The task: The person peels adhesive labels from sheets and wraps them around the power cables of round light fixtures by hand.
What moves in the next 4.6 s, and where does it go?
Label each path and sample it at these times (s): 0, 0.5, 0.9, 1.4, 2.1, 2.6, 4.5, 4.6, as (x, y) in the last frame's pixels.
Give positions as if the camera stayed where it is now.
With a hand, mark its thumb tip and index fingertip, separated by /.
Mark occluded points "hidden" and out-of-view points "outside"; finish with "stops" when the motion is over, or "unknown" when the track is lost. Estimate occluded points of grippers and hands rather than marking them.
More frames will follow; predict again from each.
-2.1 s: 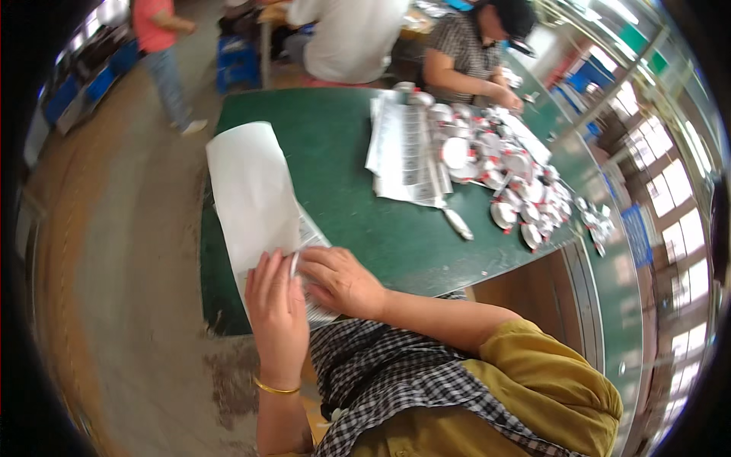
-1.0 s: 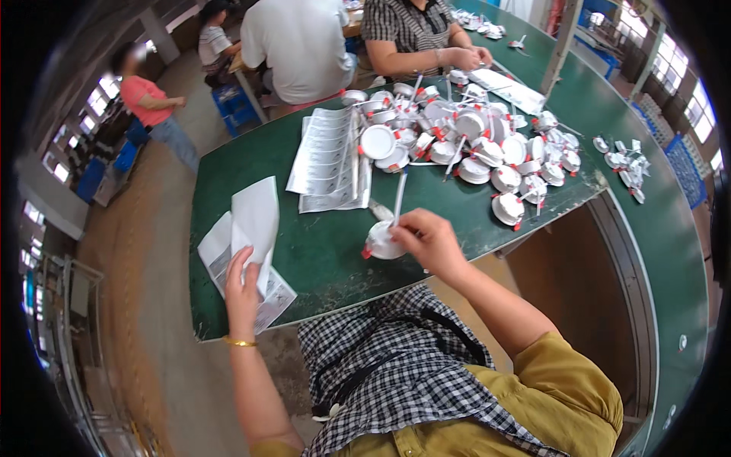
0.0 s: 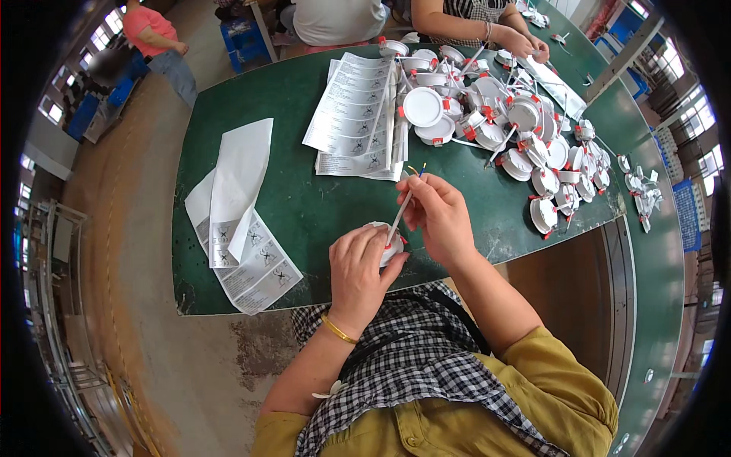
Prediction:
white label backing sheet: (239, 190) (239, 190) (239, 190) (239, 190) (239, 190) (235, 192) (218, 250) (218, 250)
left hand: (401, 258)/(389, 236) (396, 251)/(391, 237) (395, 254)/(392, 240) (391, 247)/(392, 237) (399, 250)/(392, 233) (216, 240)/(200, 226) (225, 293)/(216, 274) (226, 293)/(216, 274)
right hand: (414, 179)/(399, 188) (422, 194)/(420, 196) (421, 200)/(410, 202) (427, 212)/(422, 206) (405, 202)/(400, 208) (352, 290)/(339, 269) (261, 264)/(254, 253) (261, 264)/(254, 252)

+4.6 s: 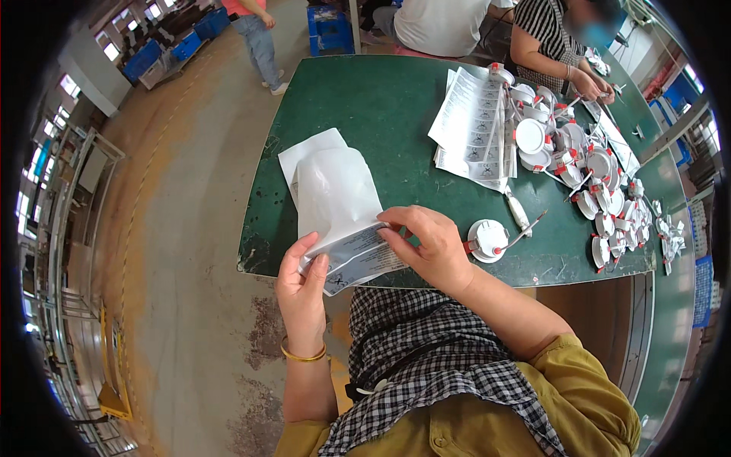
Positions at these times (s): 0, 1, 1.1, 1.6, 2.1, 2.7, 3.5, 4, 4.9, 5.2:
white label backing sheet: (338, 208) (338, 205) (338, 206) (341, 206) (353, 197) (352, 166) stops
silver printed adhesive label: (348, 246) (353, 242) (352, 243) (359, 246) (376, 257) (489, 285) (506, 253) (511, 260) (564, 244) (575, 243)
left hand: (324, 257)/(314, 234) (329, 258)/(319, 236) (330, 258)/(320, 235) (331, 255)/(324, 233) (312, 225)/(326, 203) (319, 201)/(303, 172) (465, 244)/(463, 234) (473, 252)/(470, 246) (535, 309)/(557, 292) (541, 318)/(568, 293)
right hand: (386, 233)/(387, 219) (388, 230)/(390, 215) (388, 228)/(389, 216) (394, 229)/(396, 220) (423, 273)/(426, 264) (524, 287)/(535, 280) (539, 257)/(548, 253) (540, 262)/(551, 251) (541, 310)/(558, 294) (553, 304)/(568, 294)

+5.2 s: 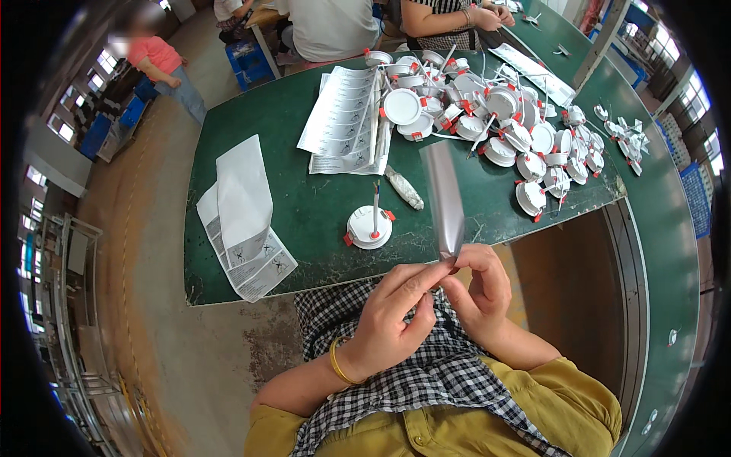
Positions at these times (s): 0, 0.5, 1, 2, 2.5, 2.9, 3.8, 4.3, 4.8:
round white light fixture with red clips and cable: (369, 226) (369, 226) (369, 226) (369, 226) (371, 227) (354, 231) (365, 237) stops
silver printed adhesive label: (444, 202) (440, 190) (423, 214) (391, 267) (458, 231) (439, 226) (374, 188) (360, 199) (356, 197)
left hand: (425, 297)/(444, 263) (423, 292)/(447, 247) (385, 261)/(380, 237) (351, 264)/(350, 260) (367, 232)/(374, 218) (361, 226)/(352, 218) (331, 201)/(331, 196) (322, 216)/(322, 212) (320, 219)/(320, 214)
right hand: (442, 277)/(453, 263) (443, 260)/(452, 249) (469, 248)/(472, 245) (432, 258)/(428, 256) (499, 221)/(499, 221) (481, 215)/(480, 216) (413, 178)/(414, 173) (394, 180)/(394, 177) (388, 175)/(387, 171)

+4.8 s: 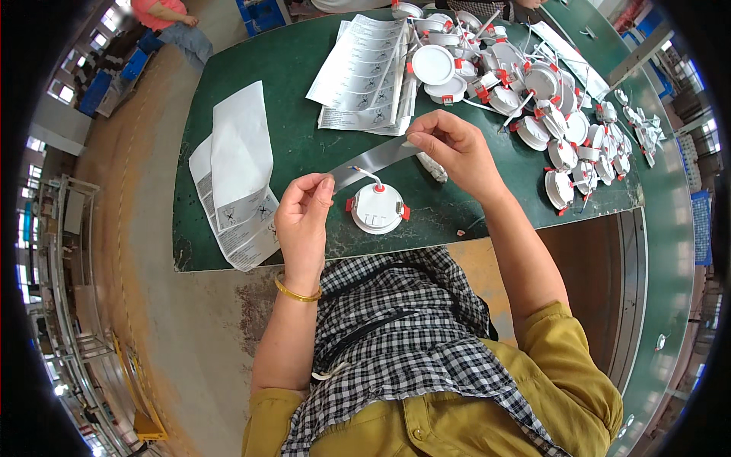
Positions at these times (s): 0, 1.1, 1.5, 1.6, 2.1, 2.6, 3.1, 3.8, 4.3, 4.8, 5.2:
round white light fixture with red clips and cable: (377, 208) (377, 208) (386, 207) (387, 199) (387, 187) (392, 202) stops
silver printed adhesive label: (372, 161) (364, 167) (404, 117) (416, 119) (456, 146) (457, 155) (442, 158) (429, 205) (417, 249) (350, 268) (358, 269)
left hand: (328, 182)/(329, 177) (318, 197)/(316, 185) (385, 188)/(376, 181) (387, 186)/(382, 180) (389, 185)/(381, 183) (386, 180)/(377, 176) (373, 180)/(367, 172) (458, 260)/(454, 233) (428, 281)/(433, 273) (345, 290)/(340, 270) (332, 279)/(356, 253)
right hand: (414, 140)/(412, 135) (408, 136)/(407, 133) (448, 119)/(449, 119) (463, 124)/(463, 124) (501, 160)/(500, 161) (505, 168)/(505, 168) (487, 169)/(488, 169) (471, 233)/(484, 234) (446, 290)/(453, 269) (430, 248)/(411, 239) (381, 247)/(354, 249)

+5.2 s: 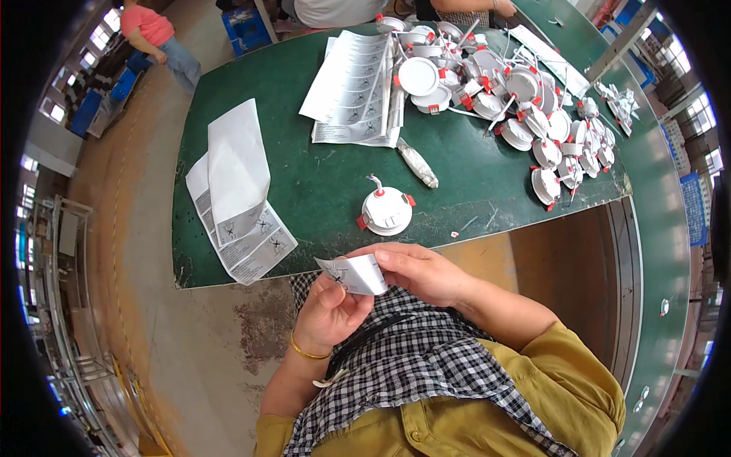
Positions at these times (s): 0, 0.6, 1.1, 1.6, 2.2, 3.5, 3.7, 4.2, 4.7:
silver printed adhesive label: (359, 274) (366, 256) (382, 212) (387, 197) hidden (383, 185) (392, 175) (388, 173) (384, 174)
left hand: (335, 284)/(356, 259) (331, 263)/(348, 254) (333, 241)/(308, 211) (358, 209)/(355, 202) (387, 267)/(392, 256) (365, 183)/(362, 180) (372, 179)/(369, 173) (371, 181)/(370, 171) (343, 185)/(339, 177)
right hand: (380, 252)/(353, 256) (404, 237)/(394, 239) (426, 203)/(427, 198) (422, 189)/(418, 178) (368, 194)/(370, 183) (410, 183)/(407, 173) (432, 181)/(428, 170) (422, 164)/(418, 161) (419, 162)/(418, 163)

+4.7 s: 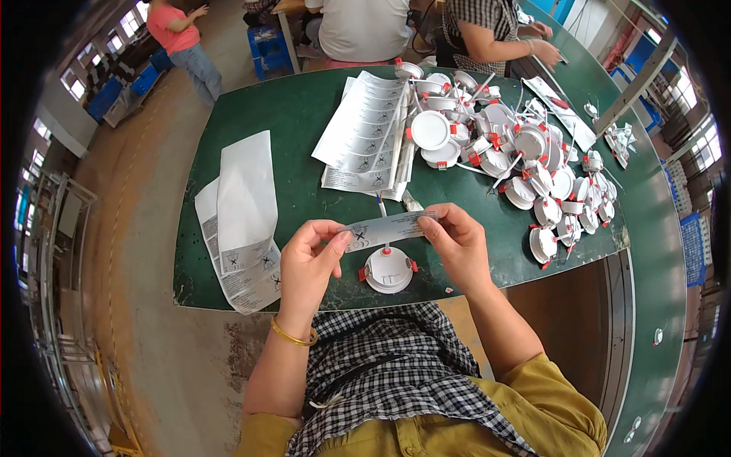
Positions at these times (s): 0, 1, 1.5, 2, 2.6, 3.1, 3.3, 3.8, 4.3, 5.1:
silver printed adhesive label: (387, 230) (384, 225) (383, 225) (384, 225) (384, 225) (385, 222) (386, 221) (387, 213) (383, 213) (376, 222)
right hand: (422, 221)/(421, 220) (422, 214)/(420, 215) (422, 214)/(419, 214) (422, 213)/(420, 214) (422, 213)/(420, 212) (422, 213)/(420, 213) (424, 210)/(422, 210) (419, 208)/(419, 206) (427, 206)/(440, 179) (385, 232)/(392, 219)

